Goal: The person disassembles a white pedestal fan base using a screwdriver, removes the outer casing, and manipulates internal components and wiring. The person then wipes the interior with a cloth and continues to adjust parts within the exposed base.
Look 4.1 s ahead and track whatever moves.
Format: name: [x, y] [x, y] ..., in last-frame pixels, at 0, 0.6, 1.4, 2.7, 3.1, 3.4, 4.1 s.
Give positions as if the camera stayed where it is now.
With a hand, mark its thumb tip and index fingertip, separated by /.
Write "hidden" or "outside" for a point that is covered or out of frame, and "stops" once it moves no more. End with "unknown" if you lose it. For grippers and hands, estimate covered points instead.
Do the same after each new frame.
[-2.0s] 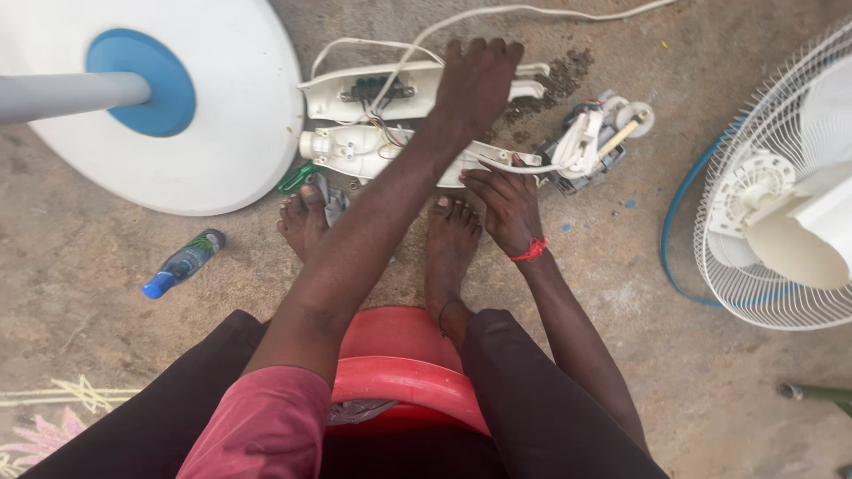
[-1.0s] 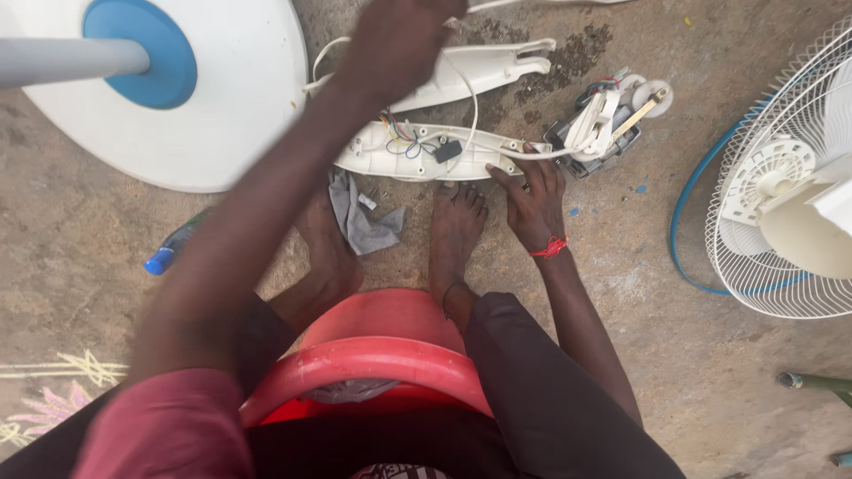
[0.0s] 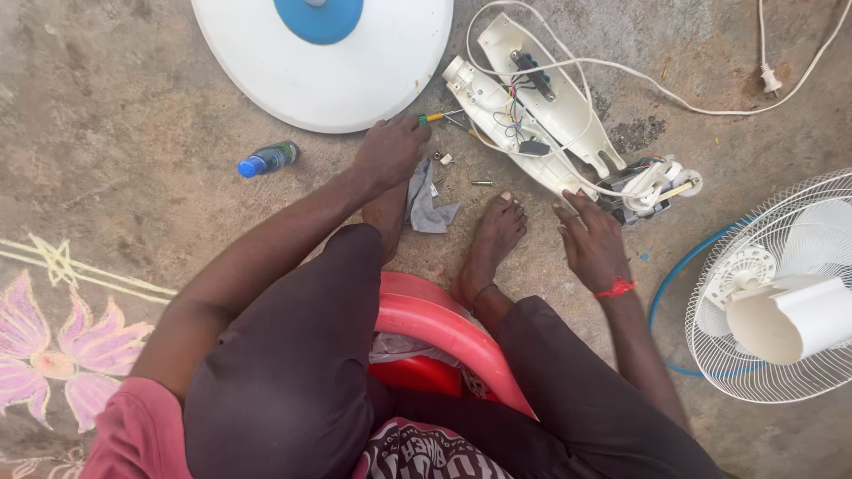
white casing half with black capacitor: [516, 133] [510, 148] [510, 148] [510, 148] [510, 148] [509, 145] [500, 155]
white casing half with switch block: [549, 93] [549, 93] [549, 93] [549, 93] [549, 93] [549, 93] [533, 121]
gray cloth: [429, 204] [432, 223] [493, 120] [449, 97] [491, 230] [539, 243] [576, 226]
left hand: [418, 151]/[421, 139] [426, 221]/[431, 213] [448, 130]/[456, 125] [442, 101]/[431, 82] [487, 192]/[486, 181] [436, 116]/[449, 72] [467, 114]/[456, 102]
right hand: [562, 233]/[558, 209] [531, 220]/[525, 192] [504, 241]/[504, 210] [521, 225]/[521, 191] [509, 247]/[503, 230] [546, 220]/[544, 219] [584, 192]/[590, 180]

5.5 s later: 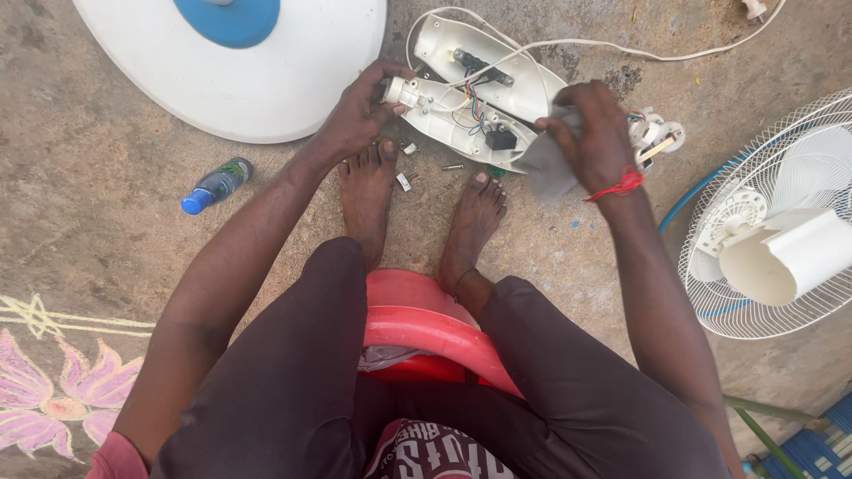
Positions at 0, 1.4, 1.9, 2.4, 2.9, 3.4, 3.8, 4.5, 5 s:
white casing half with black capacitor: [469, 130] [476, 108] stops
white casing half with switch block: [503, 77] [519, 64] stops
gray cloth: [550, 162] [558, 205] stops
green-handled screwdriver with yellow shaft: [493, 170] [453, 191] [410, 154] [453, 77] [452, 78] [447, 76] [446, 77] [448, 80] hidden
left hand: [401, 108]/[411, 76] [442, 224]/[455, 188] [382, 181]/[385, 155] [403, 106]/[414, 82] [399, 109]/[416, 78] [397, 106]/[407, 81] [395, 113]/[410, 79] [397, 114]/[404, 89] [448, 92]/[444, 73]
right hand: [540, 123]/[560, 107] [453, 227]/[456, 234] [472, 198]/[474, 184] [492, 169]/[498, 165] [444, 159]/[448, 106] stops

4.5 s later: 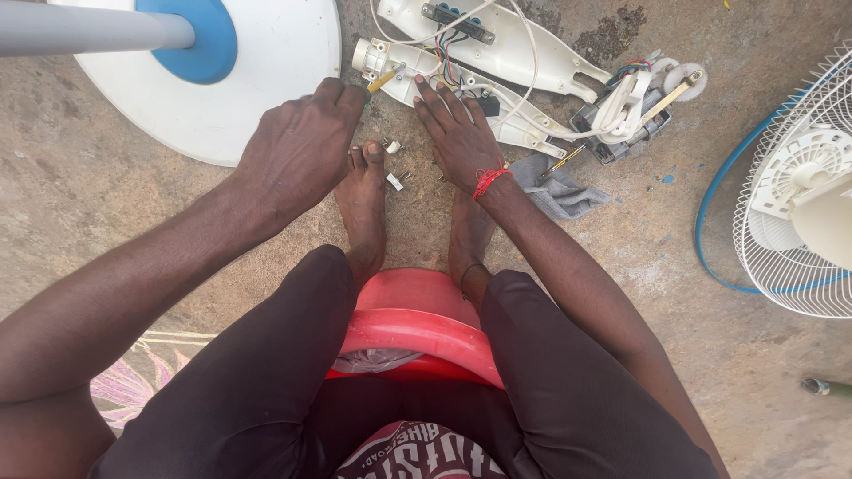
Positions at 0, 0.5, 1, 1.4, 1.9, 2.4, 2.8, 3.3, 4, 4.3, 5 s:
left hand: [338, 129]/[342, 103] [389, 96]/[381, 78] [413, 99]/[393, 91] [390, 73]/[378, 51] [394, 94]/[389, 70] [389, 88]/[388, 58] [387, 93]/[399, 59] [396, 84]/[408, 47] [393, 79]/[374, 55] [399, 85]/[405, 52] [415, 81]/[428, 45]
right hand: [434, 151]/[419, 99] [434, 149]/[424, 103] [437, 144]/[425, 105] [439, 145]/[422, 100] [438, 144]/[423, 103] [438, 145]/[422, 103] [437, 146]/[421, 101] [436, 145]/[418, 97] [437, 144]/[416, 96] [435, 144]/[416, 98] [432, 107]/[439, 80]

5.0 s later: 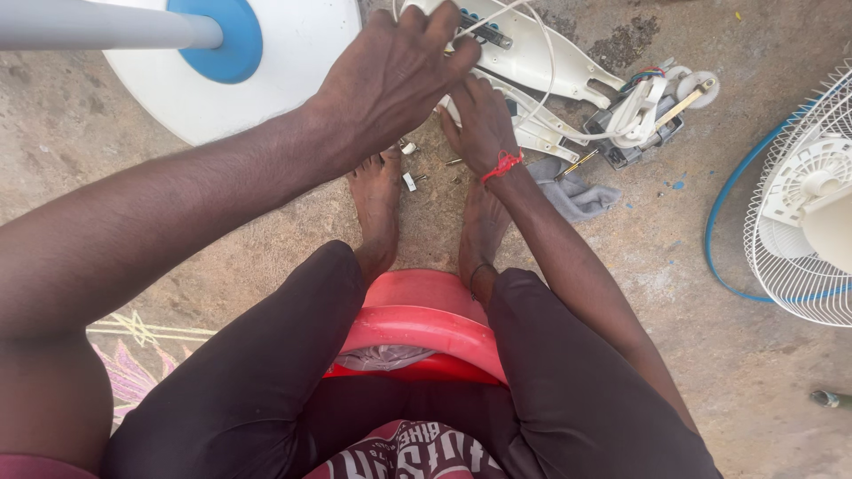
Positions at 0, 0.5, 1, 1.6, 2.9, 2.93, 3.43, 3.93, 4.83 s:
green-handled screwdriver with yellow shaft: hidden hidden [387, 83] [380, 73] [389, 67] [388, 68] [393, 74] [390, 78] [401, 69]
left hand: [428, 83]/[441, 50] [417, 81]/[431, 51] [369, 90]/[371, 52] [356, 73]/[359, 52] [369, 82]/[364, 53] [370, 84]/[364, 53] [377, 88]/[368, 60] [377, 92]/[368, 64] [372, 84]/[376, 57]
right hand: [442, 113]/[449, 87] [439, 86]/[448, 70] [442, 75]/[439, 70] [442, 123]/[441, 116] [444, 139]/[437, 133] [444, 142]/[436, 137] [440, 148]/[436, 139] [426, 147]/[425, 141] outside

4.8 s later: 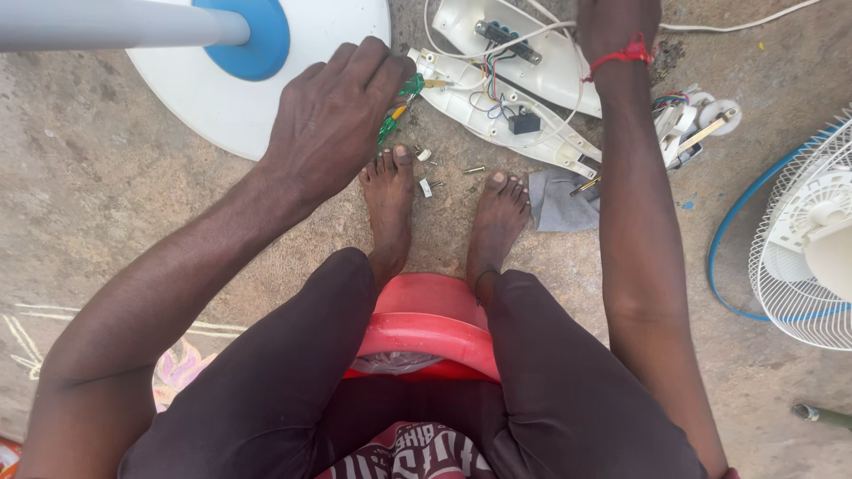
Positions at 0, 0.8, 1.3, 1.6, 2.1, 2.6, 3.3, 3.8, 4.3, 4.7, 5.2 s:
green-handled screwdriver with yellow shaft: [419, 84] [424, 88] [429, 85] [431, 88] [432, 91] [434, 95] hidden hidden [434, 100] [421, 94] [435, 98]
left hand: [389, 99]/[395, 71] [396, 113]/[407, 78] [397, 119]/[413, 82] [398, 119]/[415, 83] [420, 117]/[413, 99] [412, 123]/[403, 119] [405, 128]/[397, 92] [416, 133]/[416, 87] [421, 135]/[436, 91] [412, 126]/[421, 77] [424, 133]/[445, 93]
right hand: outside [438, 104]/[441, 82] [438, 107]/[438, 79] [438, 107]/[436, 77] [444, 113]/[446, 79] [440, 114]/[448, 76] [436, 113]/[444, 75] [433, 97]/[437, 78] [438, 88]/[439, 76] [435, 88]/[443, 78] [437, 84]/[447, 75]

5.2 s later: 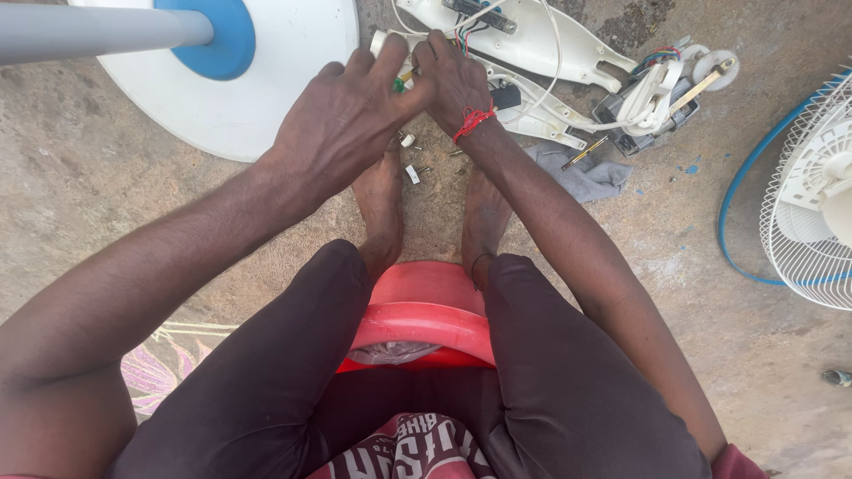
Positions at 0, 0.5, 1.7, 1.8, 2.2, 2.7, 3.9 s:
green-handled screwdriver with yellow shaft: [401, 82] [369, 67] [339, 65] [340, 66] [335, 61] [326, 70] [325, 77]
small white plastic cord clamp: hidden hidden hidden hidden [433, 60] [497, 34] hidden
left hand: [394, 120]/[409, 77] [379, 96]/[326, 71] [343, 90]/[301, 69] [342, 91]/[302, 70] [333, 84]/[296, 61] [323, 90]/[289, 65] [322, 102]/[292, 78]
right hand: [415, 72]/[423, 62] [415, 77]/[422, 64] [416, 76]/[424, 60] [418, 73]/[424, 61] [436, 71]/[442, 54] [500, 54]/[494, 38] outside

